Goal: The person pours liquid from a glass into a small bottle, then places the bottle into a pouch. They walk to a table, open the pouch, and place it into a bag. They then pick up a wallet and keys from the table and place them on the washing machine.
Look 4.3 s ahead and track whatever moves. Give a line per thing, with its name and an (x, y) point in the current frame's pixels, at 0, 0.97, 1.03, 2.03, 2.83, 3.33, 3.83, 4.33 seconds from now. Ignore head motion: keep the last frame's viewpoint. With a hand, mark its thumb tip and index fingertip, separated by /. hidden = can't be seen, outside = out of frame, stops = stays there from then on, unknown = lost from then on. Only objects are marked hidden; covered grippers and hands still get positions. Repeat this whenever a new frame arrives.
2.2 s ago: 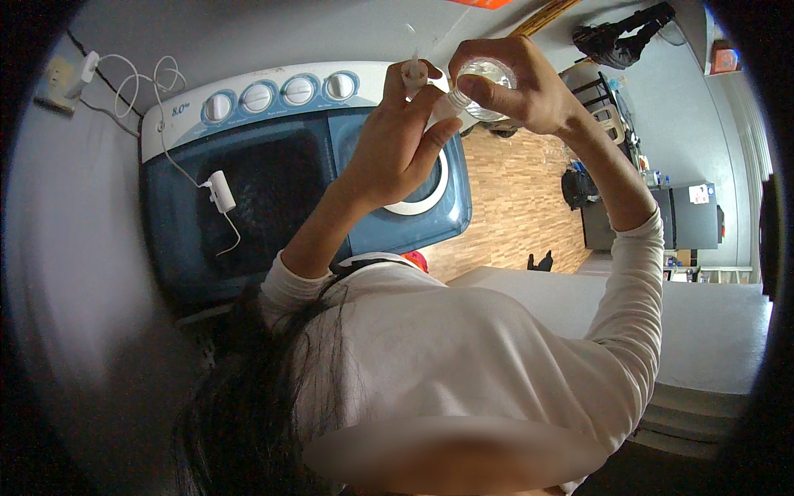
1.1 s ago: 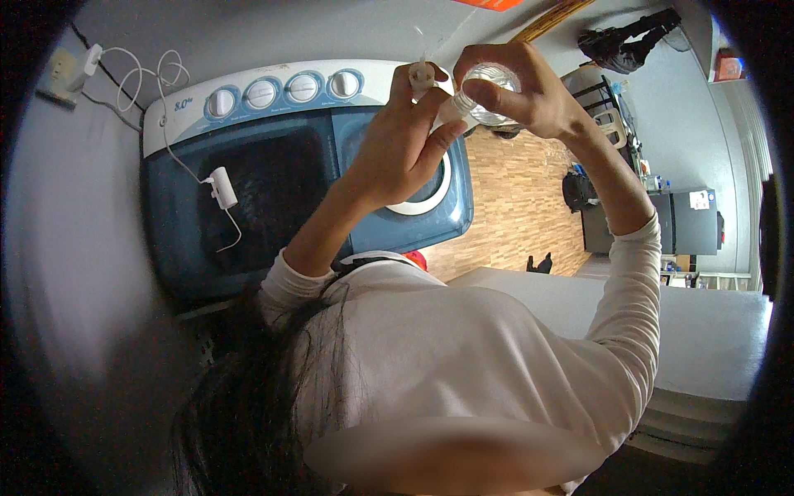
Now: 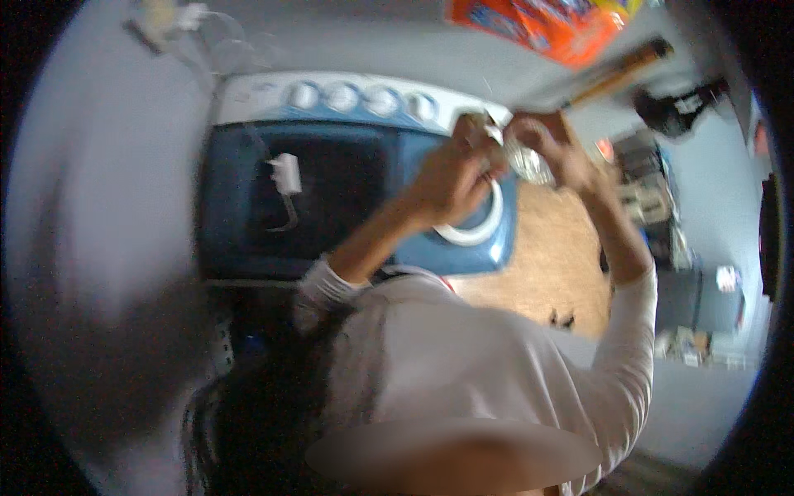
small clear spray bottle: hidden (211, 254) (212, 252) (341, 288) (485, 220) (506, 211) (516, 205) (517, 210)
white spray pump cap: (486, 133) (190, 269) (191, 268) (299, 261) (589, 226) (549, 213) stops
left hand: (497, 173)/(497, 153) (227, 268)/(217, 243) (229, 268)/(218, 243) (357, 307)/(348, 255) (492, 241)/(488, 214) (515, 231)/(524, 199) (519, 221)/(528, 190) (520, 227)/(526, 198)

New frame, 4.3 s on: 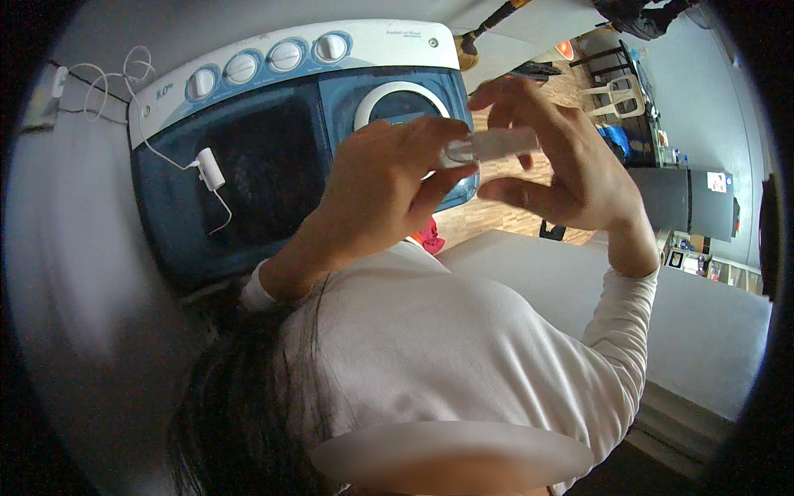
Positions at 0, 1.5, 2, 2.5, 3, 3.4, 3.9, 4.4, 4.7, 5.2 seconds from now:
small clear spray bottle: (454, 153) (430, 226) hidden hidden hidden hidden (471, 212) hidden hidden hidden
white spray pump cap: (505, 144) (454, 225) hidden hidden hidden hidden hidden hidden hidden hidden
left hand: (464, 173)/(463, 134) (438, 223)/(435, 228) (450, 254)/(445, 264) (443, 251)/(442, 262) (429, 247)/(428, 241) (424, 251)/(413, 245) (469, 212)/(459, 233) (516, 197)/(506, 196) (552, 167)/(548, 161) (569, 184)/(570, 176)
right hand: (490, 171)/(479, 120) (453, 264)/(460, 250) (461, 273)/(464, 256) (460, 263)/(461, 247) (450, 261)/(451, 246) (448, 258)/(448, 247) (486, 204)/(488, 180) (520, 172)/(528, 175) (558, 173)/(560, 175) (581, 167)/(584, 169)

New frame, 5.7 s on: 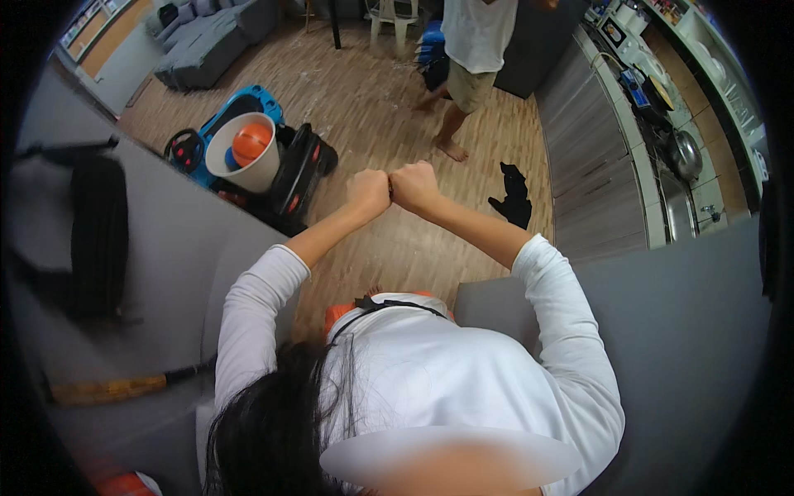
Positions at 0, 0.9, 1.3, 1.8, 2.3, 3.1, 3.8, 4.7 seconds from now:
left hand: (385, 190)/(378, 188) outside outside outside outside outside outside outside
right hand: (394, 189)/(398, 189) outside outside outside outside outside outside outside

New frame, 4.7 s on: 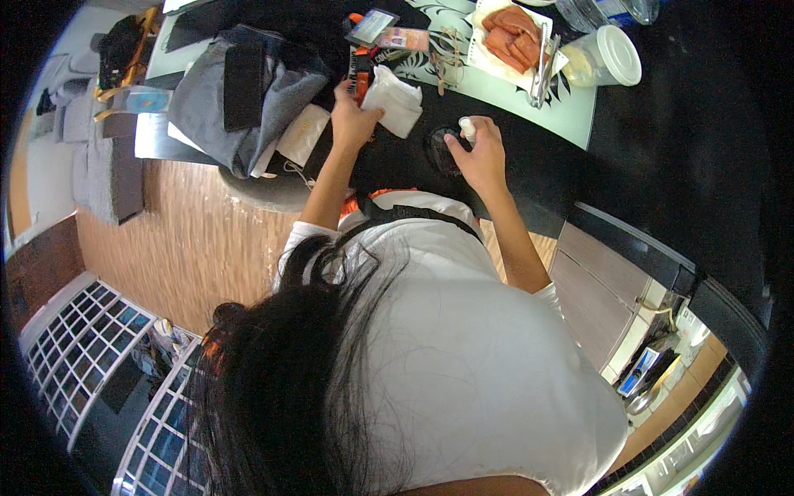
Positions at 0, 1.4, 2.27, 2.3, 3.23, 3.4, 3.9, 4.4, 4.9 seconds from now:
small clear spray bottle: (469, 134) (522, 142) (508, 141) (501, 142) (477, 152) (453, 147) (480, 133) (496, 207) (520, 241)
white spray pump cap: (466, 126) (524, 133) (506, 135) (499, 135) (474, 145) (450, 141) (492, 120) (515, 195) (551, 238)
folded white tissue: (393, 100) (503, 130) (501, 129) (503, 129) stops
black smartphone: (243, 87) (226, 78) (417, 112) (421, 114) (449, 133) stops
black zip wallet: hidden hidden hidden hidden (330, 140) (360, 139) (401, 160) (410, 160) (400, 155)
left hand: (382, 111)/(355, 86) (263, 91)/(223, 90) (431, 137)/(393, 97) (436, 138)/(398, 99) (327, 144)/(329, 135) (349, 139)/(358, 135) (378, 127)/(392, 120) (436, 235)/(374, 83) (447, 205)/(358, 81)
right hand: (449, 139)/(465, 127) (513, 138)/(528, 137) (499, 141)/(510, 129) (495, 143)/(506, 129) (455, 145)/(463, 142) (427, 132)/(426, 121) (429, 124)/(436, 111) (444, 199)/(441, 185) (481, 232)/(475, 223)

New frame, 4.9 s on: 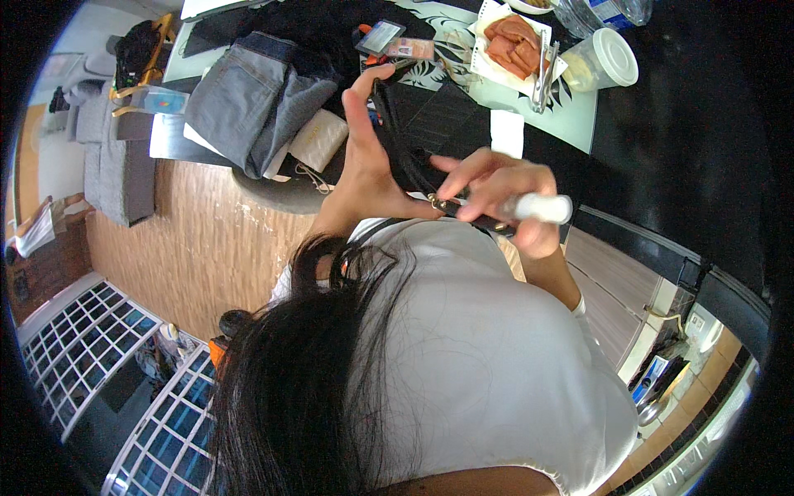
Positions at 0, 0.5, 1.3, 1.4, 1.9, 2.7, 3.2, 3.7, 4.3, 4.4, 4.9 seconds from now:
small clear spray bottle: (514, 208) (449, 175) (504, 194) (505, 194) (459, 195) (509, 131) (501, 125) stops
white spray pump cap: (545, 208) (459, 174) (503, 197) (505, 197) (474, 196) (508, 125) (518, 133) stops
black zip wallet: (403, 143) (408, 165) (382, 134) (387, 131) (414, 155) (389, 107) (375, 145) stops
beige zip pouch with wrist strap: (318, 139) (318, 139) (318, 139) (318, 139) (318, 139) (318, 139) (315, 133) (330, 123) (362, 141) (348, 140) (320, 127)
left hand: (450, 198)/(364, 75) (437, 199)/(427, 115) (456, 182)/(362, 296) (449, 184)/(372, 303) (441, 199)/(446, 111) (401, 181)/(390, 114) (324, 130)/(321, 121) (339, 123)/(323, 104) (364, 144)/(376, 117) (351, 144)/(370, 114) (309, 138)/(343, 87)
right hand: (480, 212)/(473, 204) (427, 200)/(446, 185) (465, 164)/(474, 158) (465, 164)/(474, 158) (464, 202)/(466, 191) (503, 132)/(510, 122) (445, 133)/(458, 105) (372, 151)/(389, 178) (387, 106)/(387, 111) (391, 129)/(391, 115) (445, 140)/(446, 105)

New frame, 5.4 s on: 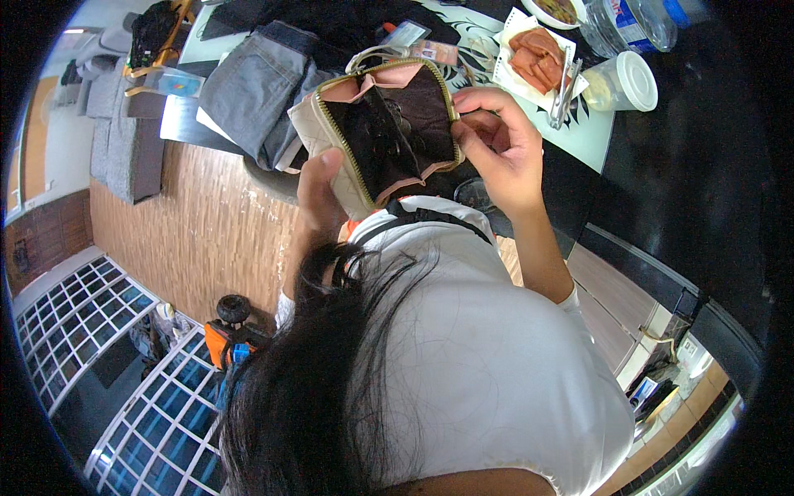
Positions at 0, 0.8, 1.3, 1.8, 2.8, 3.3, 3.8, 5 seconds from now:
beige zip pouch with wrist strap: (378, 135) (369, 127) (292, 106) (315, 80) (472, 131) (485, 163) (442, 159) (446, 209)
small slim cosmetic tube: hidden hidden hidden (463, 74) (447, 138) (419, 153) hidden hidden
right hand: (457, 133)/(458, 108) (454, 125)/(447, 109) (432, 73)/(428, 65) (441, 89)/(439, 81) (438, 151)/(452, 133) (431, 176)/(431, 147) (416, 185)/(413, 167) (454, 155)/(446, 159)

